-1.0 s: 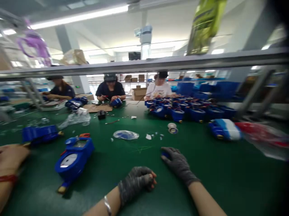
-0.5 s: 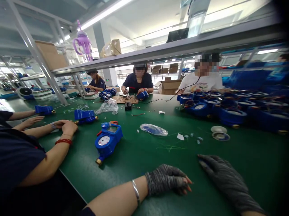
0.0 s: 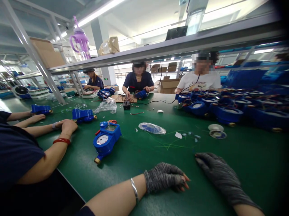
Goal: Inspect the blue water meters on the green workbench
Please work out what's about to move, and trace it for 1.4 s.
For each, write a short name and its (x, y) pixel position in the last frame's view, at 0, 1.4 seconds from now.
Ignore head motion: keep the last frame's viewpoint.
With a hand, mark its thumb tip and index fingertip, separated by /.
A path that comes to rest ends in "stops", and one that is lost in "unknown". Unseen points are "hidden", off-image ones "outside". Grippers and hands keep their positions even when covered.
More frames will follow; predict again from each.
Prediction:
right hand: (198, 159)/(197, 155) (213, 165)/(211, 162)

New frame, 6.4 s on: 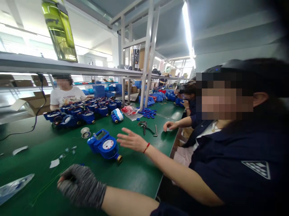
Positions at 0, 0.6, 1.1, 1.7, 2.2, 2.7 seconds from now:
blue water meter: (105, 146) (101, 149) (105, 171) outside outside outside
right hand: (65, 180)/(64, 177) (113, 137)/(113, 138) (110, 139)/(110, 141) (61, 200)/(62, 199) (51, 214)/(54, 214) outside

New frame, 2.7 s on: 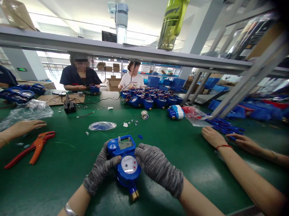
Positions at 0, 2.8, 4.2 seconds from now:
left hand: (121, 155)/(116, 139) (116, 150)/(112, 143) (112, 148)/(111, 140)
right hand: (135, 156)/(135, 157) (126, 155)/(126, 152) (140, 138)/(137, 134)

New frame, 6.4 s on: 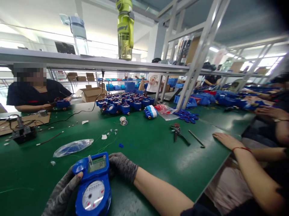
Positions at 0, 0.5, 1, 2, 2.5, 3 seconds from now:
blue water meter: (93, 185) (94, 182) (85, 185) (89, 189) (89, 189) (89, 193)
left hand: (79, 173)/(77, 164) (85, 181)/(82, 169) (75, 180)/(76, 170) (71, 183)/(74, 172) (73, 182)/(76, 173) (74, 179)/(77, 172)
right hand: (105, 161)/(105, 164) (114, 162)/(111, 160) (124, 148)/(124, 146) (128, 146)/(128, 147) (120, 155)/(119, 154) (114, 171)/(112, 168)

